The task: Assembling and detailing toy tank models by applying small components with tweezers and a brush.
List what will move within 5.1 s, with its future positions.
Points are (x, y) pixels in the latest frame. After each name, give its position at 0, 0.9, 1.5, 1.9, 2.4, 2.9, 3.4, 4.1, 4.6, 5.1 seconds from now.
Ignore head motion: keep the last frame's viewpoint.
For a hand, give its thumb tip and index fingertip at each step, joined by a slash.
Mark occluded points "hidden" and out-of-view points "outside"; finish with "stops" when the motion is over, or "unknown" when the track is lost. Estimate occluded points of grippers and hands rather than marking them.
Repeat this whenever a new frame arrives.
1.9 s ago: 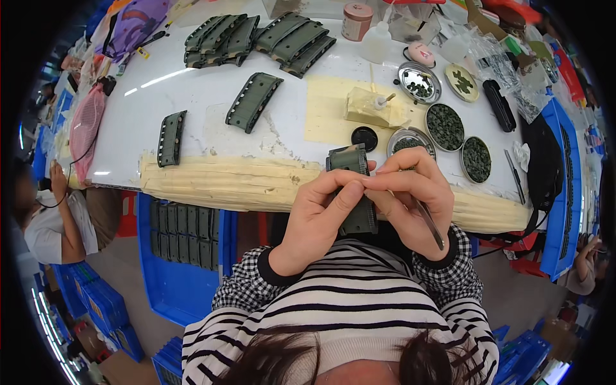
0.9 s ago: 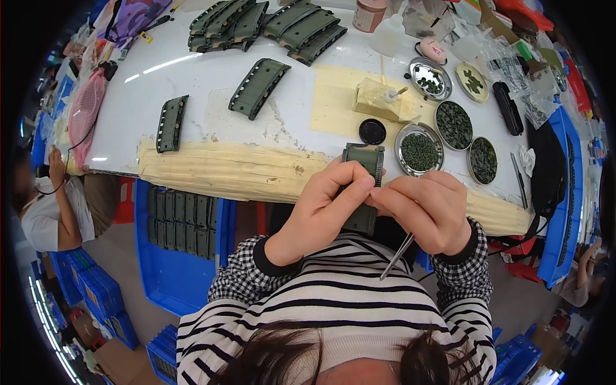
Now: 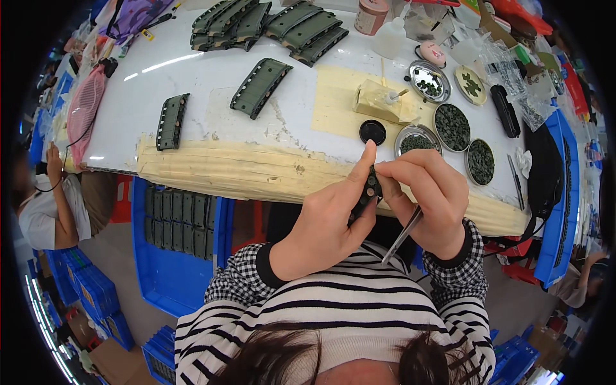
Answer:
green camouflage toy tank hull: (367, 193) (368, 196) (364, 176) (350, 142) (354, 141) (354, 154) (357, 161) (354, 145) (345, 146) (345, 144)
metal tweezers: (405, 231) (422, 234) (468, 214) (430, 194) (444, 180) (458, 131) (467, 137) (455, 128) (456, 153) (451, 148)
thin glue applicator stick: (400, 93) (400, 93) (400, 93) (400, 93) (400, 93) (413, 94) (403, 108) (413, 95) (400, 107) (397, 108)
left hand: (365, 203)/(371, 145) (366, 204)/(374, 147) (364, 190)/(365, 140) (354, 155)/(361, 128) (354, 140)/(367, 123) (337, 122)/(379, 126) (344, 128)/(387, 132) (319, 115)/(364, 110) (360, 164)/(342, 98) (362, 167)/(340, 96)
right hand: (389, 179)/(389, 164) (382, 188)/(388, 172) (414, 162)/(423, 143) (392, 149)/(394, 122) (398, 143)/(401, 112) (424, 102)/(427, 95) (425, 101)/(418, 101) (422, 96)/(427, 94) (418, 105)/(415, 106) (416, 107)/(408, 107)

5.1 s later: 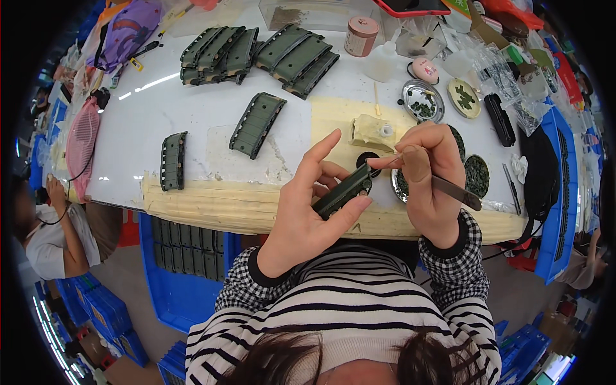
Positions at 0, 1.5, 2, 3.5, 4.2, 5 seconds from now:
green camouflage toy tank hull: (343, 192) (330, 193) (197, 168) (171, 152) stops
green camouflage toy tank hull: (301, 58) (301, 58) (301, 58) (301, 58) (308, 54) (306, 192)
metal tweezers: (443, 186) (409, 225) (431, 214) (412, 235) (413, 239) (479, 209)
thin glue applicator stick: (391, 149) (393, 124) stops
left hand: (360, 203)/(335, 134) (288, 165)/(347, 163) (221, 172)/(190, 153) (265, 101)/(247, 84) (304, 76)/(298, 63) (319, 214)/(314, 175)
right hand: (409, 148)/(402, 147) (369, 194)/(365, 161) (393, 179)/(392, 152) (376, 208)/(374, 189) (381, 210)/(380, 193) (500, 194)/(445, 179)

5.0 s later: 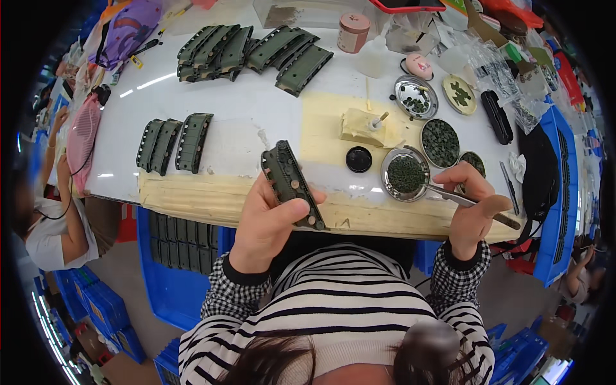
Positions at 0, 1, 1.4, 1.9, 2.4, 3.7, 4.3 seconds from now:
green camouflage toy tank hull: (292, 185) (318, 176) (323, 174) (323, 178) (320, 179) (296, 170) (303, 175)
metal tweezers: (472, 205) (444, 166) (428, 198) (428, 183) (426, 177) (411, 171) (420, 188)
left hand: (304, 206)/(301, 169) (344, 178)/(337, 161) (356, 176)/(348, 157) (349, 178)/(341, 159) (349, 182)/(339, 162) (298, 165)/(300, 143) (300, 170)/(310, 148)
right hand: (493, 188)/(436, 174) (416, 161)/(414, 155) (385, 191)/(385, 173) (417, 172)/(384, 172) (423, 166)/(382, 173) (379, 163)/(374, 160) (388, 184)/(370, 176)

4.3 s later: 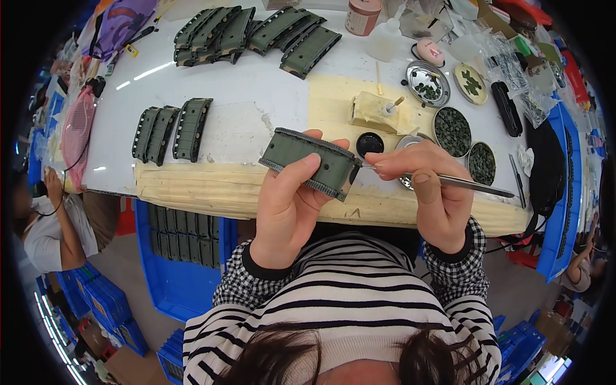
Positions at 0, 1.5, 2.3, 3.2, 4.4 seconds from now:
green camouflage toy tank hull: (311, 163) (312, 168) (326, 173) (330, 172) (332, 173)
metal tweezers: (438, 179) (431, 202) (431, 240) (434, 236) (435, 237)
left hand: (307, 157)/(317, 133) (315, 163)/(322, 138) (321, 171)/(333, 138) (322, 170)/(340, 139) (325, 171)/(343, 142)
right hand: (404, 173)/(384, 164) (385, 193)/(376, 178) (382, 245)/(384, 201) (388, 235)/(385, 201) (389, 240)/(388, 205)

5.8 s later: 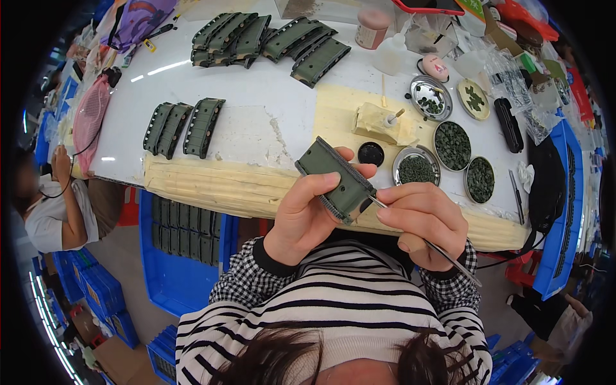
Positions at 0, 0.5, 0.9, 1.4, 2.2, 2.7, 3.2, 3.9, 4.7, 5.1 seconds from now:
green camouflage toy tank hull: (335, 179) (334, 179) (335, 179) (313, 159) (321, 163) (342, 177) (367, 186) (366, 193) stops
metal tweezers: (426, 242) (427, 242) (427, 242) (462, 222) (459, 171) (455, 162) (446, 205) (432, 212) stops
left hand: (328, 177)/(347, 152) (328, 177)/(346, 151) (327, 178)/(346, 150) (259, 138)/(321, 136) (331, 164)/(329, 125) (347, 176)/(344, 135) (369, 177)/(379, 187) (353, 166)/(363, 191) (355, 167)/(367, 195) (353, 168)/(364, 195)
right hand: (386, 237)/(383, 210) (384, 240)/(382, 210) (385, 239)/(384, 210) (466, 235)/(428, 194) (440, 159)/(433, 154) (438, 154)/(437, 153) (408, 196)/(398, 185) (389, 219)/(387, 187) (393, 210)/(386, 190) (393, 208)/(387, 188)

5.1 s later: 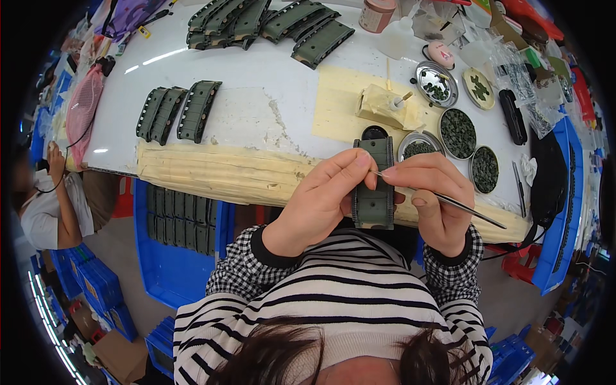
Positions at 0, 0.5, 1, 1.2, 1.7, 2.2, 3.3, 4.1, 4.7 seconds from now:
green camouflage toy tank hull: (373, 182) (349, 162) (318, 153) (314, 153) (321, 145) (322, 145) (313, 142) (319, 123) (322, 123)
metal tweezers: (440, 197) (459, 176) (429, 160) (432, 160) (429, 199) (427, 195) (453, 221) (388, 191) hidden
left hand: (358, 152)/(369, 181) (351, 155)/(353, 119) (319, 149)/(316, 115) (312, 142)/(313, 118) (313, 128)/(325, 118) (317, 129)/(328, 118) (243, 120)/(321, 108) (262, 107)/(332, 121) (266, 103)/(333, 120)
right hand: (400, 195)/(394, 174) (433, 161)/(418, 153) (397, 148)/(395, 140) (403, 147)/(398, 141) (393, 193)/(376, 178) (392, 191)/(376, 174) (464, 236)/(417, 189) (347, 192)/(352, 151) unknown

